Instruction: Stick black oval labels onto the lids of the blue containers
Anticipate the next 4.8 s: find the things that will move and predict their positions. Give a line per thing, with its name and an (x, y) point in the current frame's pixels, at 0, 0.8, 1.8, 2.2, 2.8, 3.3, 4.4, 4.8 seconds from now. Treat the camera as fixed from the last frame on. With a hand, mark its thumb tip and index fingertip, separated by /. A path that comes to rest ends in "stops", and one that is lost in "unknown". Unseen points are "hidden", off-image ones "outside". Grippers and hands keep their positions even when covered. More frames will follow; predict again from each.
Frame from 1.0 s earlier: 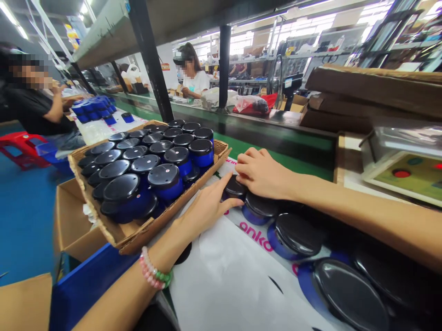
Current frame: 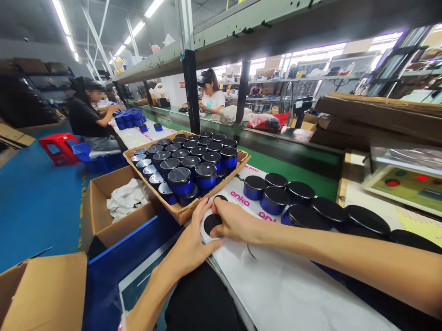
blue container with black lid: (254, 187) (254, 187) (254, 187) (254, 187) (254, 187) (269, 162) (269, 144) (269, 144)
blue container with black lid: (276, 181) (276, 181) (276, 181) (276, 181) (276, 181) (287, 165) (291, 149) (291, 149)
blue container with black lid: (275, 200) (275, 200) (275, 200) (275, 200) (275, 200) (275, 200) (278, 191) (274, 162)
blue container with black lid: (300, 192) (300, 192) (300, 192) (300, 192) (300, 192) (300, 192) (317, 191) (329, 178)
black oval label: (213, 224) (281, 171) (277, 180) (276, 180) (278, 176) (286, 163) (277, 151) hidden
left hand: (219, 241)/(206, 200) (279, 187)/(269, 166) (292, 191)/(267, 164) (290, 191)/(267, 164) (277, 184)/(262, 162) (268, 169)/(267, 149) (272, 197)/(283, 185) (274, 166)/(280, 156)
right hand: (215, 233)/(214, 216) (283, 165)/(289, 171) (280, 173)/(285, 176) (281, 174)/(286, 177) (284, 172)/(280, 172) (284, 174)/(281, 162) (297, 203)/(288, 179) (296, 193)/(288, 171)

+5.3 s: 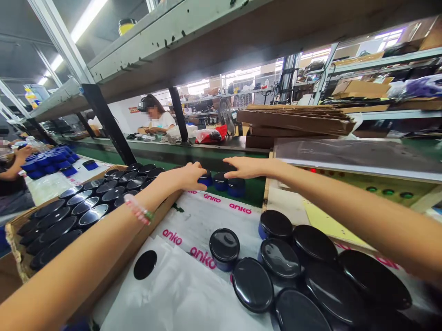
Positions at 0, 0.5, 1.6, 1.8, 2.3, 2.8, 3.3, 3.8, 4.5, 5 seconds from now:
blue container with black lid: (224, 248) (251, 283) (227, 181) (226, 171) (222, 171) (222, 171) hidden hidden hidden hidden
blue container with black lid: (252, 284) (252, 284) (252, 284) (252, 284) (252, 284) (260, 264) (233, 172) (230, 174) hidden hidden
blue container with black lid: (276, 226) (275, 227) (246, 188) (244, 189) (247, 193) (247, 193) (247, 193) (247, 193) hidden hidden
blue container with black lid: (280, 258) (280, 258) (280, 258) (280, 258) (280, 258) (280, 258) (280, 258) (280, 257) (175, 151) (192, 136)
blue container with black lid: (328, 290) (328, 290) (328, 290) (328, 290) (328, 290) (329, 307) (257, 178) (252, 191) hidden hidden
blue container with black lid: hidden hidden (323, 251) (323, 251) (323, 251) (323, 251) (323, 251) (323, 251) (239, 174) (241, 175)
left hand: (205, 192)/(209, 176) outside/(255, 266) (235, 197)/(223, 177) (236, 175)/(219, 164) (282, 267)/(269, 238) (275, 296)/(264, 253) (238, 177)/(231, 164) (294, 271)/(279, 226) (180, 156)/(179, 141) (198, 145)/(196, 129)
right hand: (225, 179)/(223, 163) (294, 249)/(256, 215) (245, 195)/(240, 182) (244, 195)/(239, 181) (351, 287)/(280, 235) outside/(303, 283) (254, 189)/(251, 175) unknown

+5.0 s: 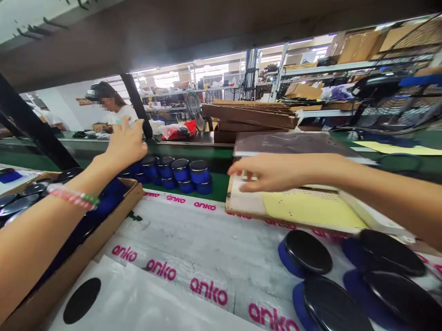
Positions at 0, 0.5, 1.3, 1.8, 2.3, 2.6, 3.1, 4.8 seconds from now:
blue container with black lid: (331, 308) (338, 312) (221, 191) (216, 193) (206, 172) (204, 178) (193, 176) (193, 176)
blue container with black lid: (387, 255) (387, 255) (387, 293) (389, 293) (390, 292) (391, 292) (226, 201) (253, 222)
left hand: (152, 141)/(148, 123) outside/(338, 294) (222, 210)/(222, 188) (219, 209)/(219, 187) (209, 181)/(210, 164) (203, 194)/(215, 164) (140, 167)/(138, 145) (169, 208)/(168, 199)
right hand: (244, 190)/(230, 180) outside/(352, 257) (424, 323)/(356, 273) unknown

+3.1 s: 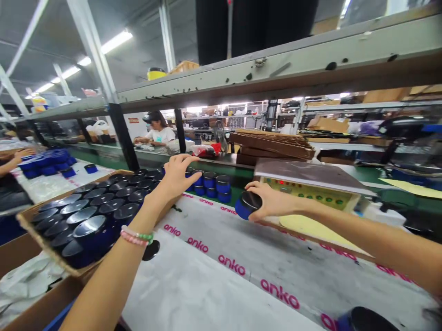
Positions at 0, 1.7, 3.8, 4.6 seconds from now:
blue container with black lid: (248, 204) (267, 218) hidden hidden
left hand: (200, 172)/(200, 160) (207, 204)/(203, 199) outside outside
right hand: (253, 221)/(248, 199) (269, 229)/(265, 214) unknown

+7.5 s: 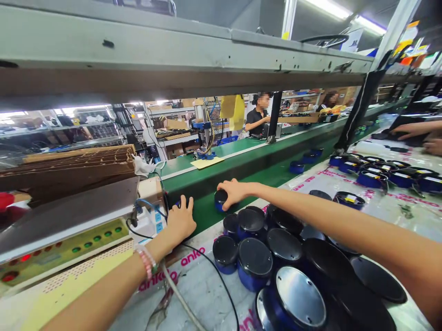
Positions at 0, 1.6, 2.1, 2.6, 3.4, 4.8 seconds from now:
blue container with black lid: (181, 210) outside outside hidden hidden hidden
blue container with black lid: (222, 199) hidden outside hidden hidden hidden
blue container with black lid: hidden hidden hidden (339, 277) outside hidden
blue container with black lid: hidden hidden hidden (271, 269) (283, 309) outside
left hand: (189, 216)/(191, 198) outside unknown

